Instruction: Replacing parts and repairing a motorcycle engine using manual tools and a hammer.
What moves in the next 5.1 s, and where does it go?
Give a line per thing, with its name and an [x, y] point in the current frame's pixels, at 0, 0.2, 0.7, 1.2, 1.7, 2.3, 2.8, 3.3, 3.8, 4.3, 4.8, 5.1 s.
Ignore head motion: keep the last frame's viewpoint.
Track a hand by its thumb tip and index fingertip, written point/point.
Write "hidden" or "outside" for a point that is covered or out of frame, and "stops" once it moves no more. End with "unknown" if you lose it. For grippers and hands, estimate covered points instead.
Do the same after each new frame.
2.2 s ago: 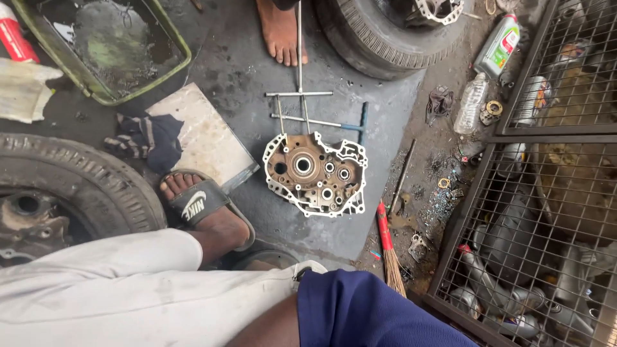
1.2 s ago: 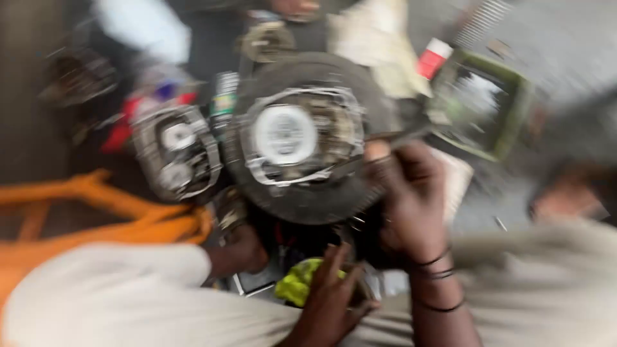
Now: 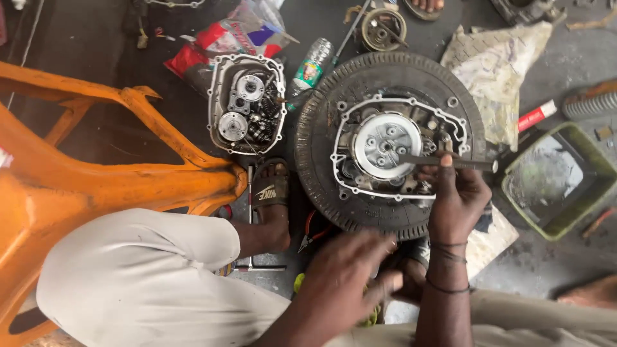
dark steel chisel: [448, 162] [445, 161] [441, 163] [450, 169] [447, 176] [461, 177] [413, 173] [469, 152] [451, 118] [433, 120] [436, 125] [430, 133]
left hand: [399, 284]/[390, 240] [395, 200]/[374, 150] [388, 189]/[368, 132] [385, 187]/[365, 136] [386, 189]/[366, 136] [385, 188]/[365, 134] [372, 182]/[364, 133] [384, 183]/[364, 131] [387, 182]/[368, 134] [391, 182]/[370, 133] [383, 180]/[367, 132] [369, 172]/[373, 131]
right hand: [446, 160]/[438, 164] [449, 159]/[439, 159] [443, 159]/[442, 156] [453, 165]/[450, 162] [451, 172]/[449, 169] [457, 172]/[454, 168] [429, 170]/[427, 167] [482, 140]/[478, 135] [506, 86]/[472, 90] [476, 77]/[445, 99] [481, 80]/[457, 102] [463, 84]/[444, 106]

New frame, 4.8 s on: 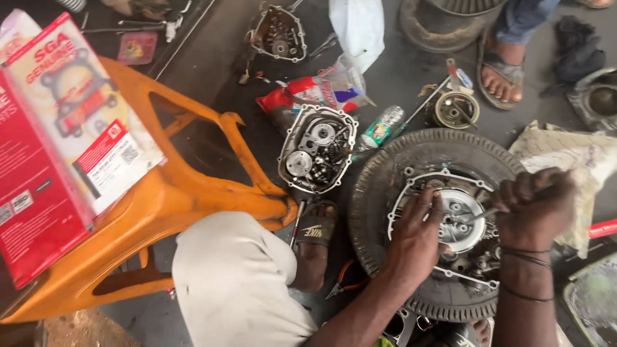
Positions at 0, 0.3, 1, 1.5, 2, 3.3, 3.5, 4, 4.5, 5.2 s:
dark steel chisel: [511, 204] [502, 210] [520, 196] [503, 207] hidden [506, 234] [499, 235] [501, 261] [549, 272] [516, 253]
left hand: [442, 243]/[436, 194] [430, 232]/[443, 194] [444, 243]/[436, 192] [439, 241]/[430, 190] [428, 220]/[428, 183] [459, 233]/[447, 178] [459, 235]/[447, 181] [485, 264]/[520, 239] [515, 269]/[537, 248] [495, 221]/[485, 213]
right hand: [567, 172]/[538, 187] [547, 172]/[522, 188] [596, 170]/[553, 178] [583, 187]/[541, 197] [554, 178]/[544, 173] [540, 246]/[530, 239] [532, 249]/[522, 242] [510, 256]/[512, 250] [565, 271]/[576, 263] [504, 219]/[503, 165]

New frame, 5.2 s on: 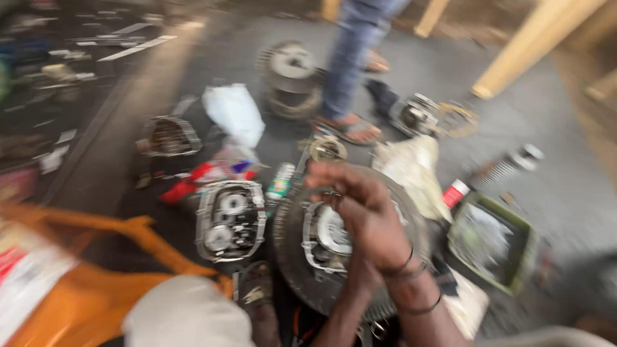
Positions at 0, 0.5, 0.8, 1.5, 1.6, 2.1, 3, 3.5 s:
dark steel chisel: [388, 236] [373, 234] [353, 227] [396, 249] [394, 242] [398, 240] [420, 250] [433, 255]
left hand: [372, 220]/[364, 218] [379, 242]/[382, 221] [363, 219]/[363, 206] [417, 256]/[409, 232] [416, 253]/[411, 230] [418, 241]/[417, 223] [404, 214]/[399, 215] [456, 266]/[446, 247]
right hand: [337, 207]/[319, 174] [428, 256]/[420, 262] [333, 324]/[332, 318] [311, 301]/[313, 295] [308, 304]/[311, 299] [310, 325]/[314, 318] outside [334, 335]/[332, 324]

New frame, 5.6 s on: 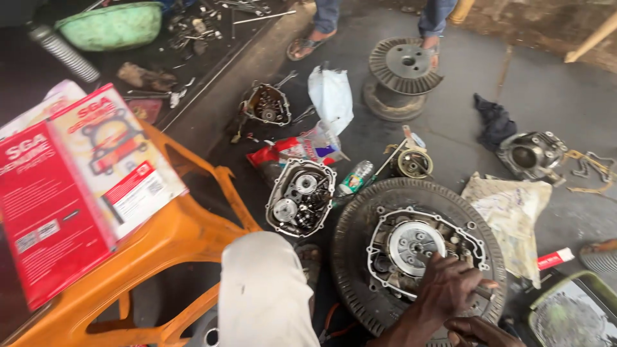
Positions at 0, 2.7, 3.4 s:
left hand: [475, 288]/[468, 289] [407, 336]/[406, 331] [457, 259]/[458, 255]
right hand: [446, 333]/[449, 324] [470, 238]/[396, 197] [531, 259]/[452, 181]

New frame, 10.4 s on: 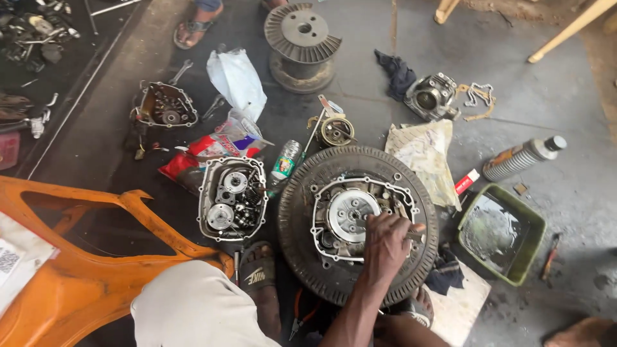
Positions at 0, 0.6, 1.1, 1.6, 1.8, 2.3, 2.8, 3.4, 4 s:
dark steel chisel: [400, 232] [391, 238] [399, 245] [392, 237] [390, 235] [393, 236] [398, 241] [399, 243] hidden
left hand: [408, 232]/[407, 230] [400, 234]/[403, 232] [402, 234]/[406, 238] [406, 232]/[401, 236] [400, 236]/[399, 233] [407, 231]/[402, 234] [406, 240]/[409, 235] [413, 236]/[405, 244] [424, 234]/[409, 243]

